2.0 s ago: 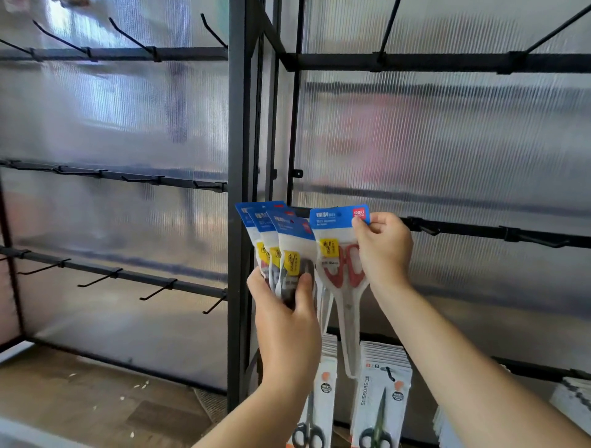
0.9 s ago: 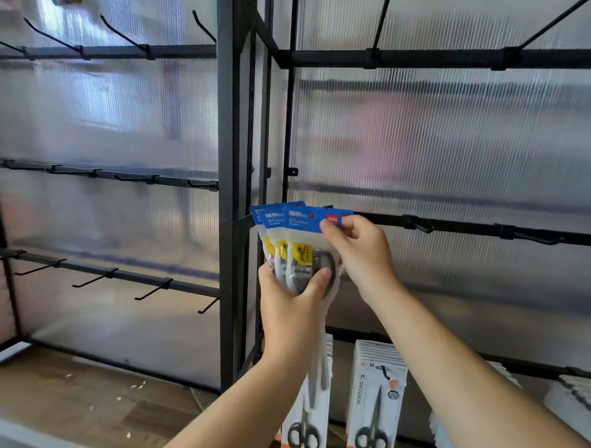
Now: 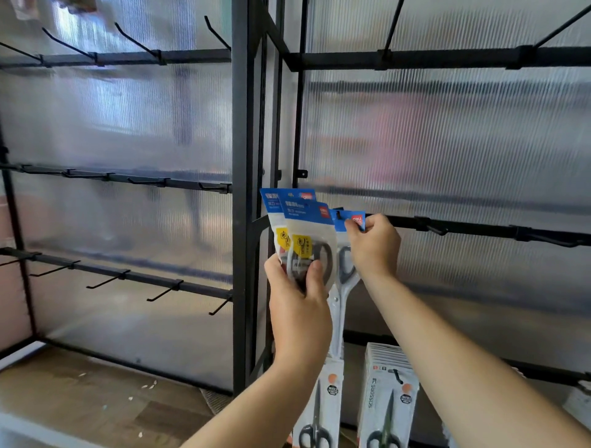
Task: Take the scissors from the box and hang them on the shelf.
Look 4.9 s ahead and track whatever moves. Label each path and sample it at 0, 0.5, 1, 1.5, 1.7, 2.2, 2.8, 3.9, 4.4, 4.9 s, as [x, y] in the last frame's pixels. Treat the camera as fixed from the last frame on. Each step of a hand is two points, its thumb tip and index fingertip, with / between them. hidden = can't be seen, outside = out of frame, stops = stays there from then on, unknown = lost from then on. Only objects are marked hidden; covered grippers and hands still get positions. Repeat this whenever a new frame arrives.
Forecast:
bunch of red and grey scissors packs: [302, 251] [301, 248] [301, 245] [315, 254] [328, 258] [336, 263] [334, 259] hidden hidden hidden
grey-handled scissors pack: [310, 260] [326, 262] [343, 266] [347, 264] hidden hidden hidden hidden hidden hidden
left hand: [317, 260]/[301, 248] [331, 263]/[314, 250] [308, 255]/[309, 246] [314, 259]/[318, 256] [324, 261]/[327, 255] [333, 266]/[336, 265] [341, 286]/[329, 236] outside outside outside
right hand: [351, 218]/[359, 228] [343, 218]/[342, 230] [361, 212]/[360, 238] [355, 220]/[368, 228] [365, 216]/[367, 224] [348, 228]/[354, 204] [335, 249]/[354, 210] outside outside outside

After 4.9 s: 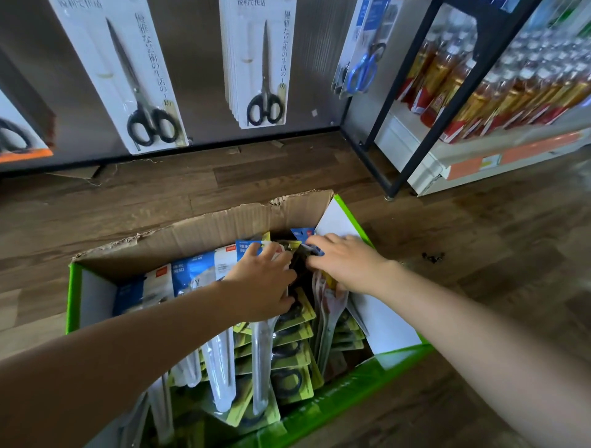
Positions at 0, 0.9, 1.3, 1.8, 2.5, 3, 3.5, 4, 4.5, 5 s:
bunch of red-handled scissors packs: [329, 296] [324, 232] [276, 246] [253, 248] [259, 249] [233, 221] [30, 167] hidden hidden hidden
red-handled scissors pack: hidden [328, 290] [328, 290] [312, 265] [324, 262] [231, 204] outside hidden hidden hidden
left hand: [297, 294]/[291, 272] [331, 244]/[331, 216] [300, 237]/[302, 230] [274, 260]/[269, 243] [281, 257]/[272, 239] [269, 224]/[270, 197] [107, 174]/[120, 149] outside unknown
right hand: [339, 272]/[309, 259] [347, 216]/[322, 202] [291, 234]/[264, 168] [284, 247]/[305, 245] [321, 239]/[327, 240] [252, 188]/[250, 186] [96, 106]/[129, 66] outside unknown

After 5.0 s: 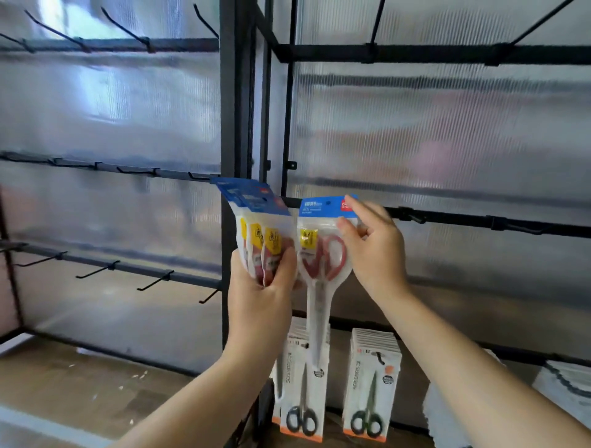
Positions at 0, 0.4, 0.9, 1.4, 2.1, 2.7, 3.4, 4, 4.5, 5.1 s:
bunch of red-handled scissors packs: [265, 254] [286, 260] [294, 259] [301, 264] [286, 253] [298, 252] [283, 248] [293, 238] [321, 251] [324, 248]
red-handled scissors pack: [325, 259] [325, 249] [330, 247] [336, 233] hidden hidden hidden hidden hidden hidden
red-handled scissors pack: hidden hidden hidden [312, 264] [333, 250] [333, 255] hidden hidden hidden hidden
left hand: [292, 249]/[280, 236] [309, 255]/[308, 242] [316, 253]/[309, 243] [326, 261]/[320, 251] [307, 241]/[304, 239] [317, 240]/[317, 240] [308, 245]/[306, 239] [309, 235]/[313, 231] [335, 254]/[319, 235] [337, 253]/[307, 207]
right hand: [342, 222]/[348, 197] [336, 212]/[343, 190] [334, 215]/[343, 193] [352, 214]/[353, 209] [342, 207]/[347, 195] [334, 214]/[347, 200] [338, 208]/[344, 188] [332, 215]/[345, 199] [333, 209]/[343, 185] [331, 210]/[342, 192]

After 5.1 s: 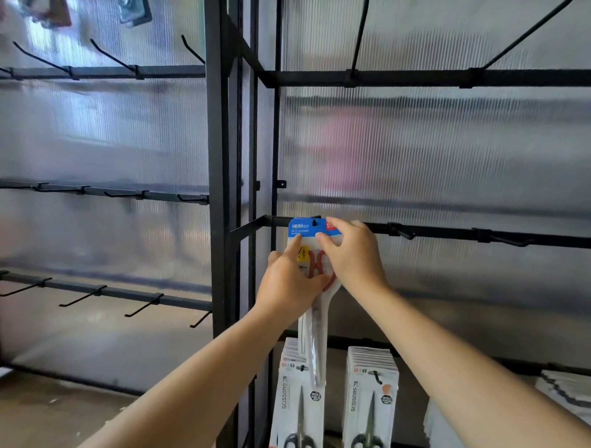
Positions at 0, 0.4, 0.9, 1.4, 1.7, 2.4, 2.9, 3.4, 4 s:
bunch of red-handled scissors packs: [315, 268] [313, 273] [294, 275] stops
left hand: [328, 272]/[297, 227] [323, 297]/[300, 244] outside outside outside outside outside outside outside
right hand: [321, 229]/[331, 211] [319, 265]/[330, 225] outside outside outside outside outside outside outside

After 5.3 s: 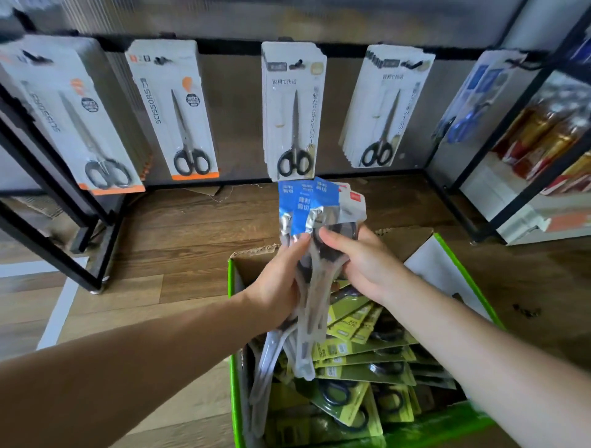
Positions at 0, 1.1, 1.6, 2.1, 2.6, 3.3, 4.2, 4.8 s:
bunch of black-handled scissors packs: [309, 259] outside hidden hidden hidden hidden hidden hidden
black-handled scissors pack: [332, 245] hidden outside outside outside outside hidden hidden
left hand: [305, 234]/[328, 235] outside outside outside unknown

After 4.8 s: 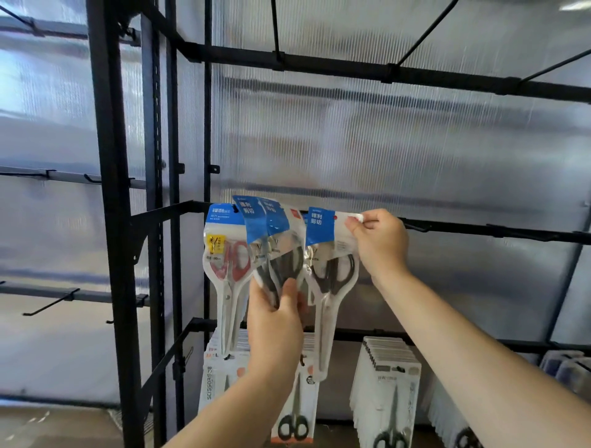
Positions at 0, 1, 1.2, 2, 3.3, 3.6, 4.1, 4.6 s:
bunch of black-handled scissors packs: [277, 268] [293, 273] [300, 268] [293, 266] [332, 275] [331, 274] [326, 271] [323, 265]
black-handled scissors pack: [331, 272] [336, 257] hidden hidden hidden hidden hidden hidden
black-handled scissors pack: hidden hidden [313, 266] [338, 272] hidden hidden hidden hidden
left hand: [290, 278]/[288, 267] [303, 289]/[306, 286] [310, 287]/[312, 283] [299, 271]/[311, 269] [344, 281]/[331, 274] [344, 287]/[320, 265] [332, 287]/[304, 236] [321, 319]/[324, 269]
right hand: [349, 216]/[357, 218] [337, 218]/[349, 226] [347, 213]/[338, 229] [351, 222]/[349, 232] [353, 235]/[351, 214] [351, 234]/[347, 212] [332, 244]/[341, 216] [338, 303]/[349, 258]

